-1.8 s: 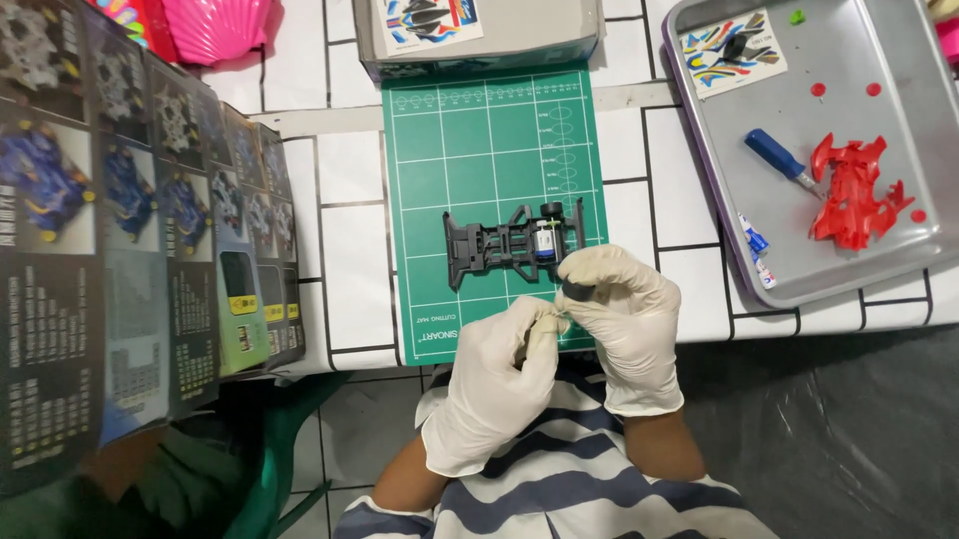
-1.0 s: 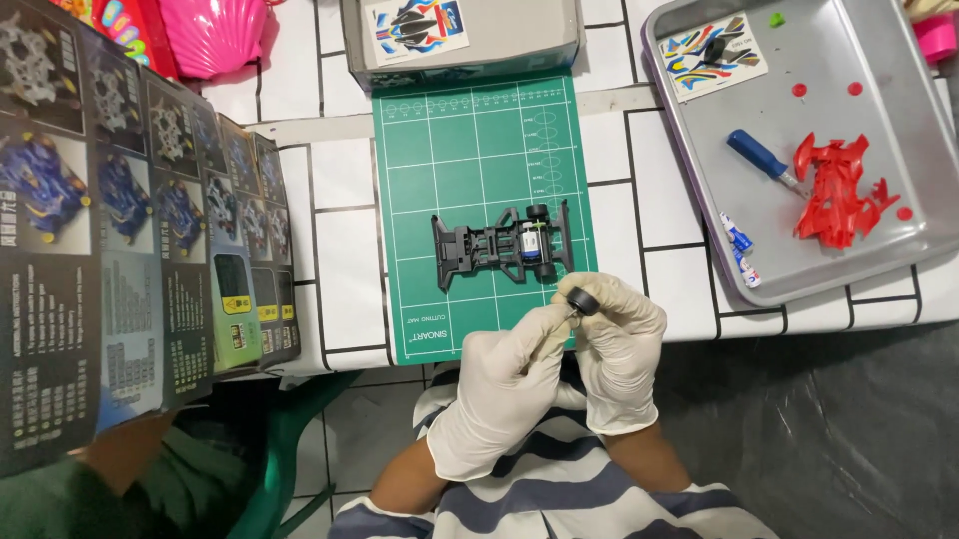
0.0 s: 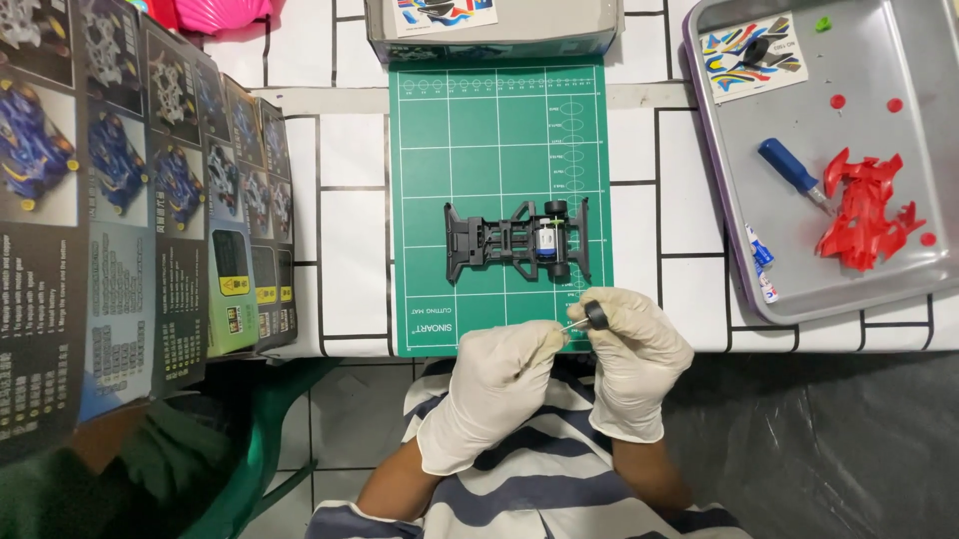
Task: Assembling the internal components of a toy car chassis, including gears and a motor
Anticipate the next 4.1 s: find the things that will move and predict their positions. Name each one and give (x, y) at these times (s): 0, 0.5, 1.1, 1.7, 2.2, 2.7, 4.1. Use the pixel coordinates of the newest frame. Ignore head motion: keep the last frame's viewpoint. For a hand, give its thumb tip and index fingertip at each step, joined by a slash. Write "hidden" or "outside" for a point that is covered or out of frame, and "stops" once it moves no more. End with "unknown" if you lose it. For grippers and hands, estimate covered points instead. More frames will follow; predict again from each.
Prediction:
black toy car chassis: (515, 241) (515, 241) (478, 240) (488, 270) (495, 270) (500, 269) (571, 274)
small black wheel: (595, 316) (648, 272) (654, 273) (593, 258) (597, 252) (608, 258) (606, 262)
thin metal axle: (575, 323) (611, 280) (612, 268) (551, 250) (555, 249) (559, 252) hidden
left hand: (544, 331)/(548, 358) (491, 259)/(454, 241) (446, 240)/(409, 188) (479, 243)/(457, 217) (485, 248)/(462, 220) (494, 252)/(472, 223) (582, 296)/(556, 281)
right hand: (586, 324)/(594, 312) (625, 280)/(645, 264) (645, 284)/(683, 251) (579, 266)/(595, 240) (586, 262)/(600, 234) (594, 267)/(608, 240) (603, 264)/(607, 239)

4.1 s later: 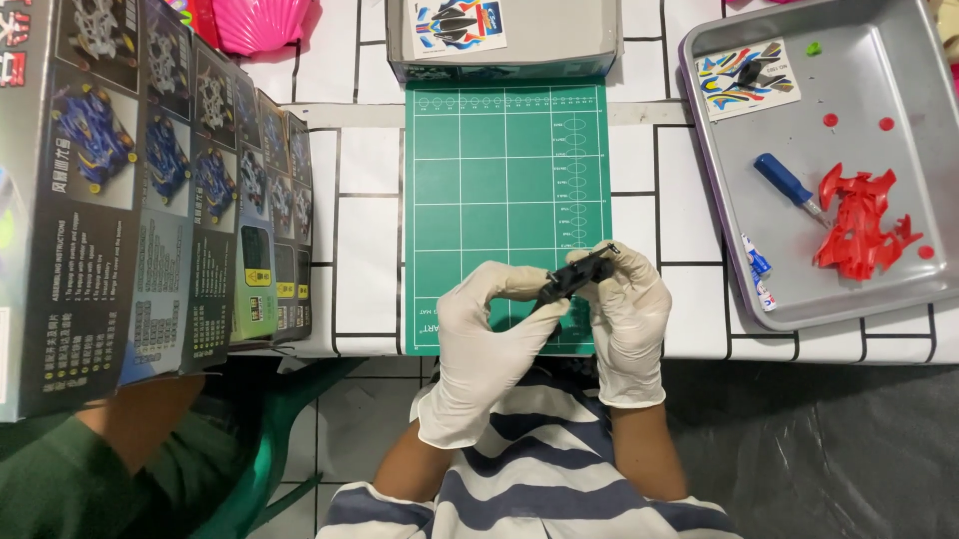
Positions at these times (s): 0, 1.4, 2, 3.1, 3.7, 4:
black toy car chassis: (569, 280) (538, 248) (529, 253) (527, 279) stops
small black wheel: (602, 269) (568, 272) (551, 279) (530, 308) (527, 304) (525, 301)
small black wheel: (749, 70) (749, 70) (749, 70) (539, 237) (537, 240) (535, 244)
left hand: (576, 297)/(551, 281) (585, 287)/(519, 228) (549, 298)/(517, 231) (532, 300)/(523, 258) stops
right hand: (600, 270)/(604, 248) (585, 296)/(580, 273) (734, 219)/(710, 198) (540, 235)/(534, 217) (542, 237)/(533, 221) (542, 246)/(533, 232)

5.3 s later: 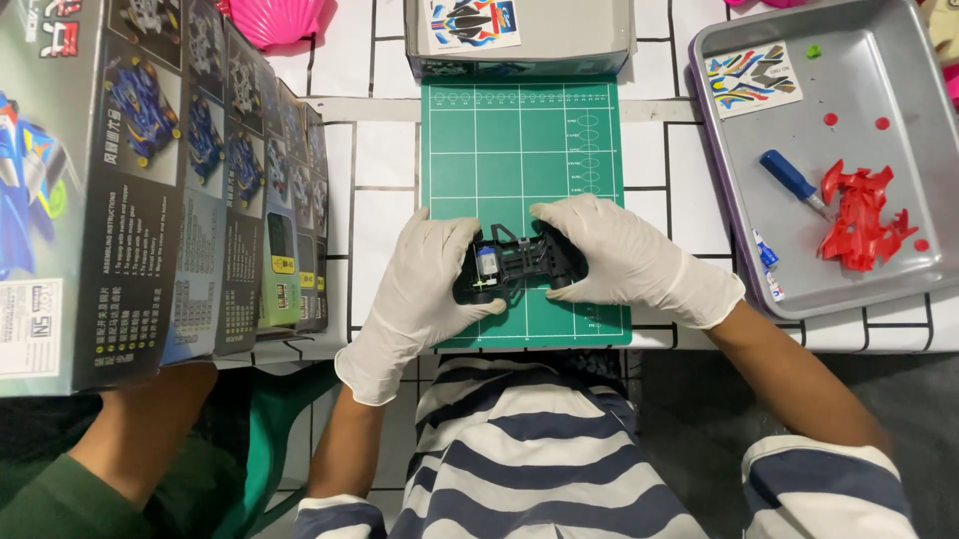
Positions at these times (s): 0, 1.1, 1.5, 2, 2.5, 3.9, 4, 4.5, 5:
black toy car chassis: (520, 262) (540, 208) (534, 214) (523, 240) stops
small black wheel: (560, 280) (587, 157) (561, 157) (528, 191) (528, 191) hidden hidden hidden hidden
small black wheel: (542, 229) (535, 177) (536, 207) (537, 246) (537, 246) hidden hidden hidden hidden
red car body shell: (860, 216) (859, 204) (915, 179) (796, 208) (803, 188) (552, 231) stops
left hand: (517, 309)/(478, 228) (547, 235)/(534, 198) (512, 209)/(506, 172) (520, 264)/(493, 161) (519, 289)/(497, 197) stops
right hand: (546, 297)/(530, 214) (822, 244)/(890, 257) (955, 213)/(940, 198) (816, 231)/(831, 168) (816, 236)/(846, 128) (581, 255)/(549, 219) (578, 259)/(551, 222) (573, 263)/(546, 224) (575, 267)/(549, 226)

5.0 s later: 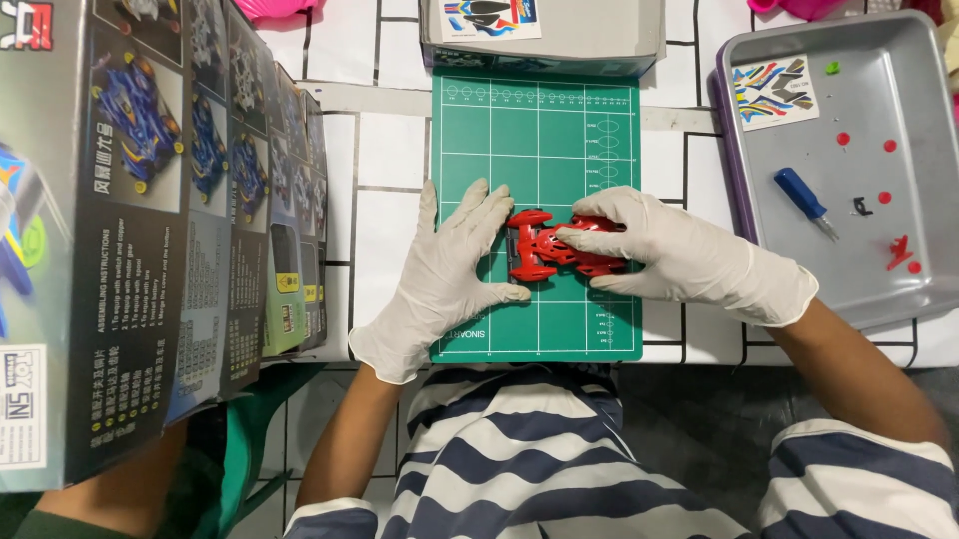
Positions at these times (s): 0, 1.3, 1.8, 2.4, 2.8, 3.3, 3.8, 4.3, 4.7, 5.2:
black toy car chassis: (517, 249) (629, 189) (612, 214) (589, 117) (593, 108) (602, 125) (602, 145) (609, 157) (611, 168) (592, 152)
red car body shell: (563, 246) (607, 217) (634, 236) (607, 167) (593, 165) (607, 180) (605, 190) (601, 197) (603, 205) (597, 189)
small red spoiler: (899, 252) (899, 252) (899, 252) (855, 232) (817, 215) (755, 187) (675, 188) (654, 196) (659, 193) (648, 171)
left hand: (532, 304)/(510, 200) (565, 300)/(543, 187) (629, 260)/(640, 217) (615, 185)/(616, 174) (594, 172)/(602, 154) (633, 198)/(627, 189) (615, 208)/(605, 174) (604, 215)/(590, 177) (603, 218)/(597, 178) (597, 205)/(585, 161)
right hand: (593, 281)/(568, 238) (641, 224)/(686, 173) (651, 258)/(700, 212) (874, 184)/(907, 154) (893, 236)/(880, 230) (748, 188)/(754, 162) (636, 193)/(662, 153) (645, 197)/(655, 178) (648, 190)/(690, 149) (634, 177)/(649, 164)

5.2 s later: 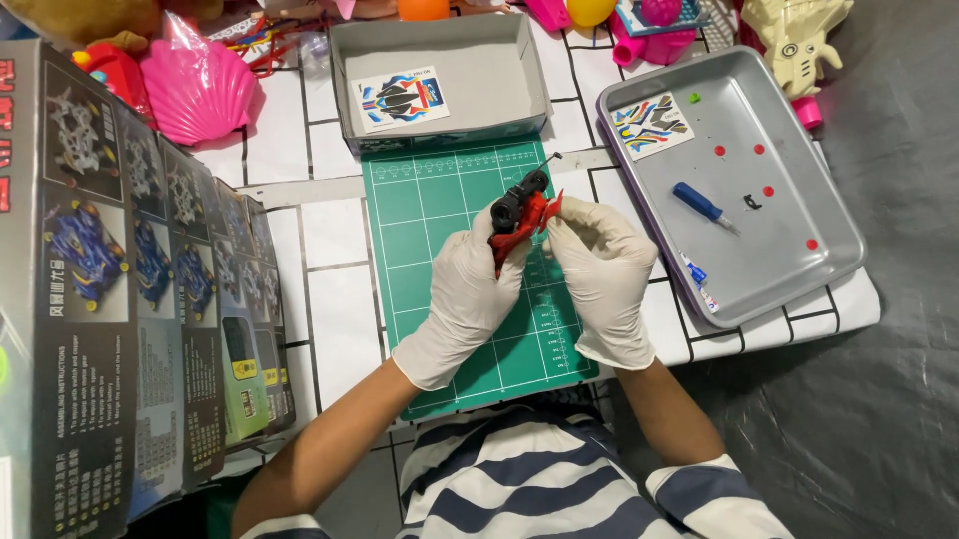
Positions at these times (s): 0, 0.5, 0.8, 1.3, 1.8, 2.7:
black toy car chassis: (520, 199) (521, 201) (527, 197) (523, 198) (543, 182) (554, 238)
red car body shell: (520, 231) (521, 231) (526, 230) (523, 234) (531, 224) (535, 256)
small red spoiler: (551, 208) (554, 207) (559, 208) (554, 204) (545, 217) (548, 253)
left hand: (524, 244)/(503, 209) (523, 244)/(502, 199) (522, 244)/(505, 197) (519, 243)/(505, 194) (542, 235)/(523, 196) (555, 266)/(534, 219)
right hand: (545, 215)/(554, 202) (540, 221)/(552, 211) (537, 220)/(552, 213) (535, 211)/(550, 207) (505, 235)/(528, 174) (520, 278)/(533, 216)

